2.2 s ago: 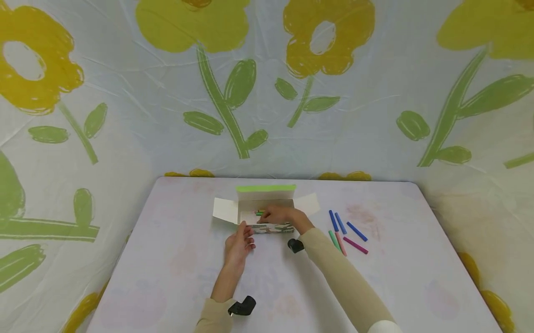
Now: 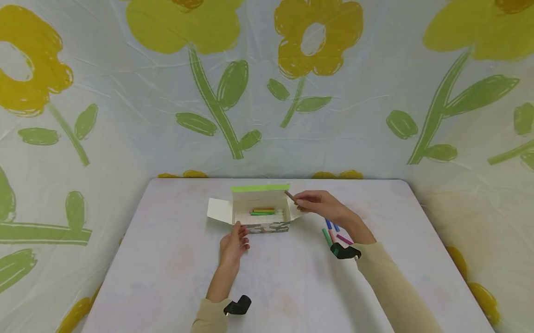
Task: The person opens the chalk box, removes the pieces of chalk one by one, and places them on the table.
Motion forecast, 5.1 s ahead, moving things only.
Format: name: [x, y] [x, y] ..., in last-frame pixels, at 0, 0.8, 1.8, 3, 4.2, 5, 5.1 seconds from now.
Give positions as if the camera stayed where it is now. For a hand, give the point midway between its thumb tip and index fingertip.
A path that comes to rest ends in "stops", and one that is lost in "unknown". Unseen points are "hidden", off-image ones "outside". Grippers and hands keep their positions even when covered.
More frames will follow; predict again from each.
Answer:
brown chalk stick: [291, 197] [340, 201] [350, 220] hidden [350, 220] stops
right hand: [305, 202] [352, 206] [362, 221] [317, 196] [271, 212] [271, 222] [271, 222]

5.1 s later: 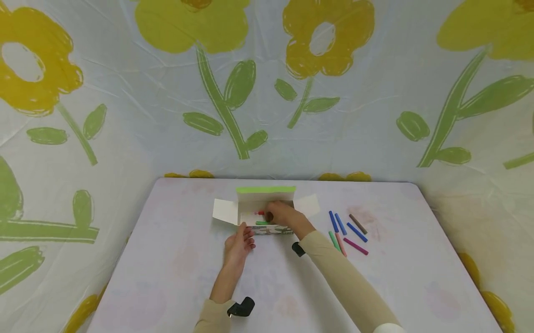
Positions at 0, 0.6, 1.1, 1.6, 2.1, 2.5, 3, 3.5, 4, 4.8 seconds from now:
green chalk stick: [264, 223] [266, 216] [280, 207] [308, 196] [339, 204] [357, 215] [373, 229] stops
right hand: [277, 223] [278, 219] [292, 211] [321, 201] [350, 208] [367, 219] [383, 232] [386, 229] [372, 210] [318, 197]

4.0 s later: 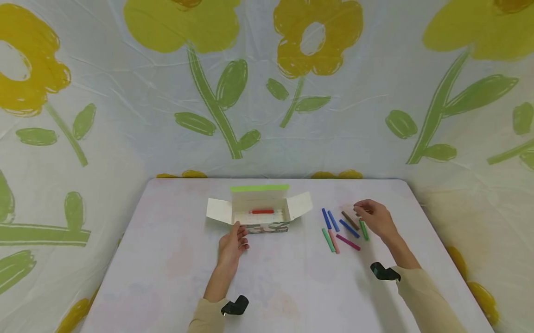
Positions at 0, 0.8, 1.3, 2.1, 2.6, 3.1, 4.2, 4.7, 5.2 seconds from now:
yellow chalk stick: hidden hidden hidden hidden hidden hidden [276, 215] [298, 210] [329, 212]
right hand: [363, 207] [311, 195] [283, 206] [267, 222] [267, 225] [265, 224] [276, 209] [302, 200] [335, 200]

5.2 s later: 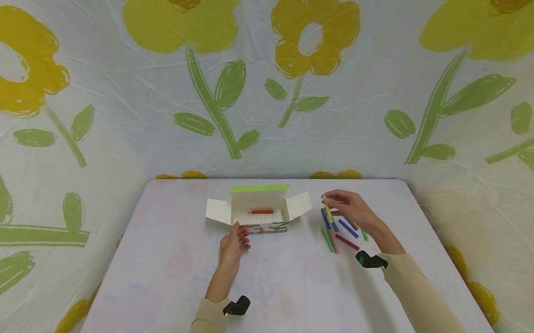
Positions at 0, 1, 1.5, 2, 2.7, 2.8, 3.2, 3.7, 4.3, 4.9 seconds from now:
yellow chalk stick: [328, 212] [373, 238] [372, 240] stops
right hand: [334, 200] [381, 226] [379, 229] [377, 220] [335, 197] [329, 197] [307, 198] [283, 205] [271, 213] [269, 216]

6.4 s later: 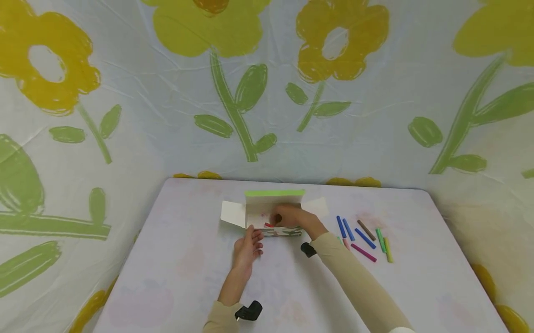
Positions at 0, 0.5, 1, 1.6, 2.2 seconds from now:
red chalk stick: [271, 225] [285, 215] [310, 210] [350, 219] [377, 247]
right hand: [283, 227] [291, 214] [317, 208] [359, 217] [384, 245]

